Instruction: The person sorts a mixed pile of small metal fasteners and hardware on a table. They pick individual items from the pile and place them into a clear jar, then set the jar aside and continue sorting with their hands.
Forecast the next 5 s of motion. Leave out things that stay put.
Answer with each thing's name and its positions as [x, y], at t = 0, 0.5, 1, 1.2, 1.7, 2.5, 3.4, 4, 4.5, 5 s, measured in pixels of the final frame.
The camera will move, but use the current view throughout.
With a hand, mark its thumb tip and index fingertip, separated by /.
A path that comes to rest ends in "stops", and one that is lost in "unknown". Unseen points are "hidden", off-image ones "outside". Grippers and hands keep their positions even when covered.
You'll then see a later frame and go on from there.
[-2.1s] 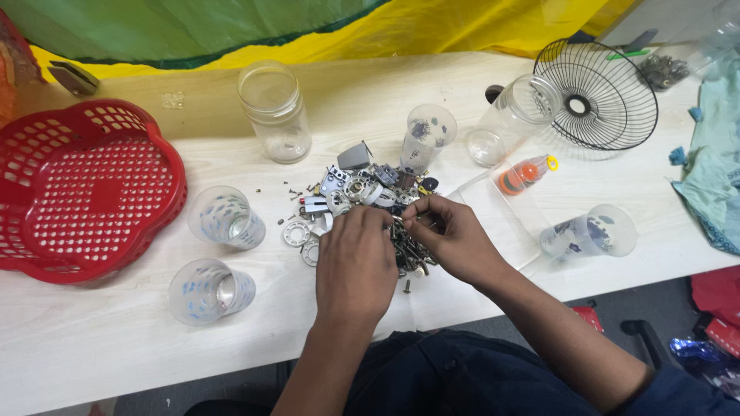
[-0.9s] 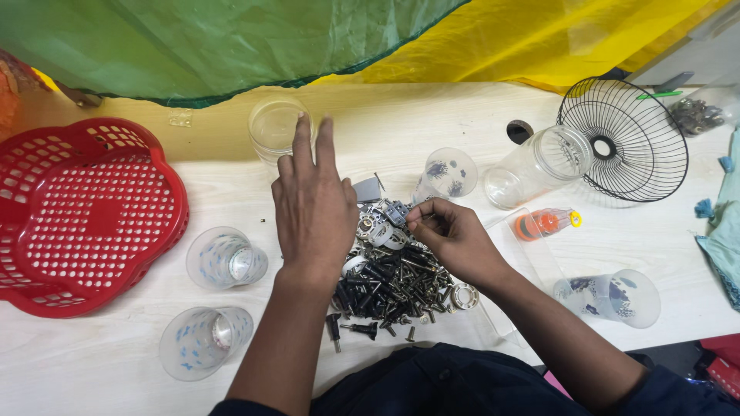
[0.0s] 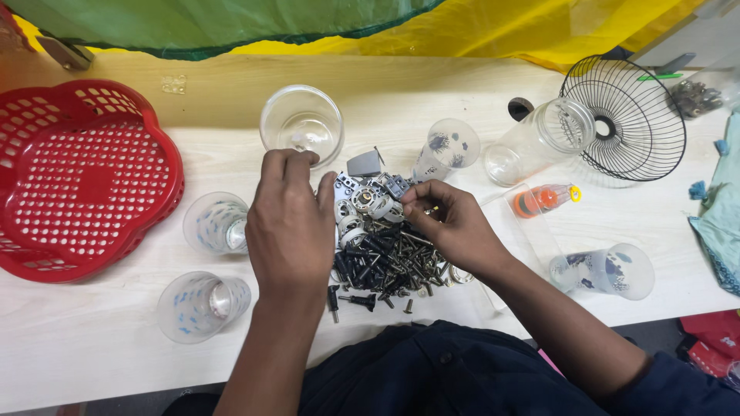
clear plastic jar: [302, 129] [369, 191] [395, 193] [387, 203] [351, 229] [360, 238] [354, 236] [356, 231] stops
left hand: [330, 180]/[312, 160] [378, 243]/[370, 218] [384, 282]/[336, 174] [396, 267]/[333, 172] [346, 288]/[305, 199] [346, 283]/[314, 211] [341, 285]/[309, 206] [351, 279]/[310, 206] [348, 277]/[311, 211] [354, 280]/[311, 208]
right hand: [406, 212]/[403, 206] [376, 248]/[407, 156] [394, 223]/[406, 171] [387, 253]/[395, 179] [403, 249]/[407, 214] [403, 245]/[393, 227] [427, 207]/[429, 186] [420, 214]/[417, 195] [399, 254]/[407, 220] [401, 243]/[410, 228]

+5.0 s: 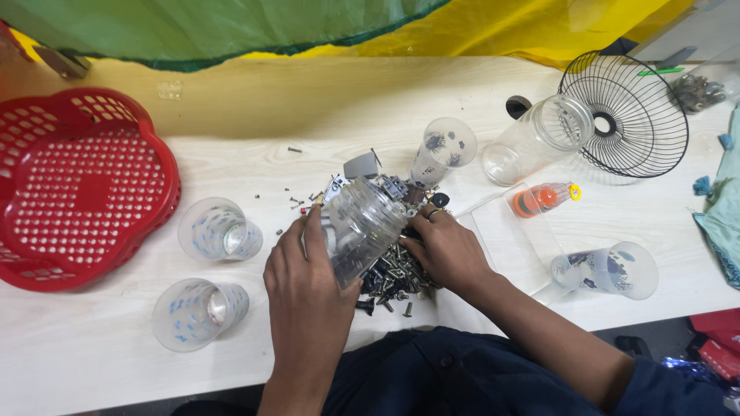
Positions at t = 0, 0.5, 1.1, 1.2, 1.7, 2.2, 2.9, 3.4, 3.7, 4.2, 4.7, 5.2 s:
black knob screw: hidden hidden hidden hidden [426, 205] [443, 191] [435, 189] [411, 208] hidden hidden hidden hidden
left hand: [357, 279]/[312, 208] [365, 278]/[321, 204] [361, 280]/[319, 205] [362, 282]/[318, 200] [356, 277]/[313, 201] [361, 281]/[320, 203] [358, 276]/[321, 202] [356, 275]/[327, 200] [355, 280]/[321, 204] stops
right hand: [404, 242]/[413, 226] [411, 234]/[412, 229] [414, 230]/[416, 223] [415, 229]/[417, 222] [436, 208]/[435, 200] [444, 200]/[438, 181] [439, 199]/[442, 184] [414, 220]/[413, 206] [411, 223]/[399, 217] [402, 260]/[406, 227] [400, 250]/[407, 233] [397, 246]/[402, 230]

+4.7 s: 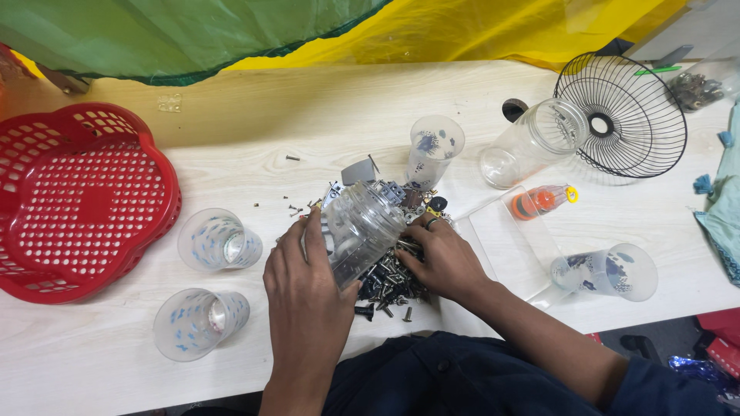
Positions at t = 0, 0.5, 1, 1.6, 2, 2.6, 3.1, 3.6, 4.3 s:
long metal rod: hidden hidden hidden hidden hidden [412, 215] [428, 201] hidden hidden
left hand: [357, 286]/[314, 206] [357, 287]/[316, 207] [357, 284]/[315, 210] [357, 283]/[311, 210] [363, 281]/[310, 210] [359, 285]/[304, 214] [359, 293]/[310, 219] stops
right hand: [400, 254]/[406, 237] [397, 249]/[401, 234] [396, 245]/[400, 232] [398, 245]/[404, 232] [406, 236]/[410, 224] [420, 233]/[416, 209] [431, 217]/[437, 210] [413, 229]/[413, 214] [419, 217]/[414, 198]

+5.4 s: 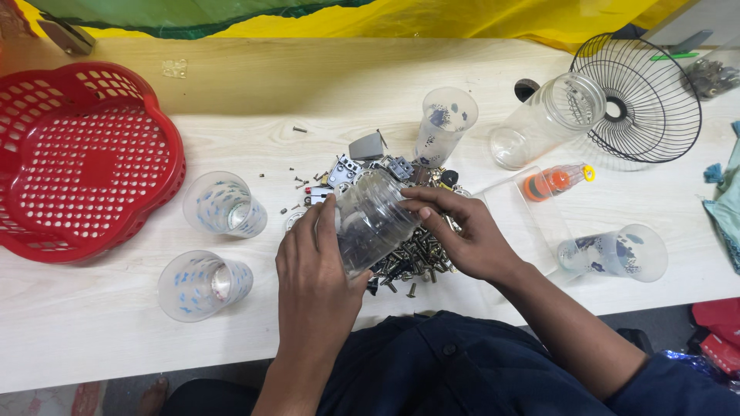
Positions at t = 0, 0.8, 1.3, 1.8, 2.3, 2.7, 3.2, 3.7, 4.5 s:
clear plastic jar: [371, 221] [367, 219] [366, 220] [362, 218] [365, 217] [363, 216] [356, 214] [361, 219] [366, 218]
black thumb screw: hidden hidden hidden hidden hidden hidden [417, 198] [436, 180] hidden
left hand: [365, 274]/[329, 197] [367, 274]/[325, 198] [363, 273]/[324, 199] [362, 271]/[319, 196] [363, 268]/[321, 196] [362, 269]/[319, 196] [363, 268]/[307, 194] [361, 270]/[318, 197] [361, 269]/[322, 195]
right hand: [422, 213]/[406, 193] [400, 254]/[403, 233] [403, 247]/[399, 221] [396, 244]/[397, 218] [400, 237]/[400, 225] [394, 234]/[393, 223] [425, 205]/[422, 192] [452, 186]/[447, 171] [430, 209]/[421, 187]

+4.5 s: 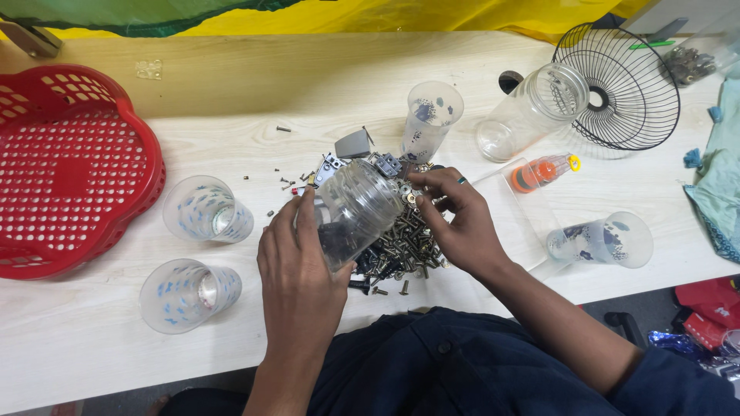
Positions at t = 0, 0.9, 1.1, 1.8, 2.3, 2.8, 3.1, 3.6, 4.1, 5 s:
clear plastic jar: [354, 213] [353, 212] [351, 213] [348, 213] [351, 211] [355, 214] [360, 217] [367, 225] [368, 230] [345, 209]
black thumb screw: hidden hidden hidden [408, 200] [441, 203] [439, 196] [430, 200] [415, 207] hidden hidden
left hand: [351, 265]/[308, 191] [350, 265]/[305, 191] [349, 266]/[304, 195] [347, 260]/[297, 192] [351, 261]/[298, 189] [346, 262]/[307, 192] [349, 264]/[313, 193] [357, 276]/[327, 201] [357, 273]/[330, 202] [362, 262]/[293, 189]
right hand: [419, 202]/[409, 180] [393, 245]/[389, 235] [394, 238]/[390, 230] [423, 200]/[416, 203] [445, 174]/[438, 192] [415, 194]/[412, 190] [411, 209]/[400, 199] [405, 223]/[390, 192] [402, 224]/[382, 202] [395, 257]/[387, 222]

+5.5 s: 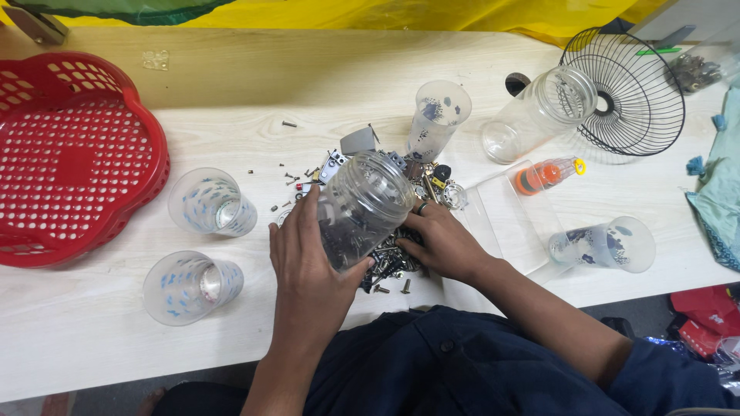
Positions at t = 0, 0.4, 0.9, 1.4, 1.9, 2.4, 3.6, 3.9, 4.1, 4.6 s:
left hand: [372, 263]/[312, 186] [364, 271]/[317, 192] [356, 266]/[316, 192] [357, 267]/[317, 195] [354, 267]/[318, 194] [355, 269]/[317, 194] [355, 267]/[317, 194] stops
right hand: [401, 246]/[392, 223] [406, 239]/[397, 226] [382, 264]/[375, 238] [389, 254]/[382, 237] [392, 258]/[386, 242] [382, 259]/[375, 241] [391, 269]/[362, 257] [395, 262]/[375, 256] [393, 259]/[378, 253] [396, 242]/[383, 237]

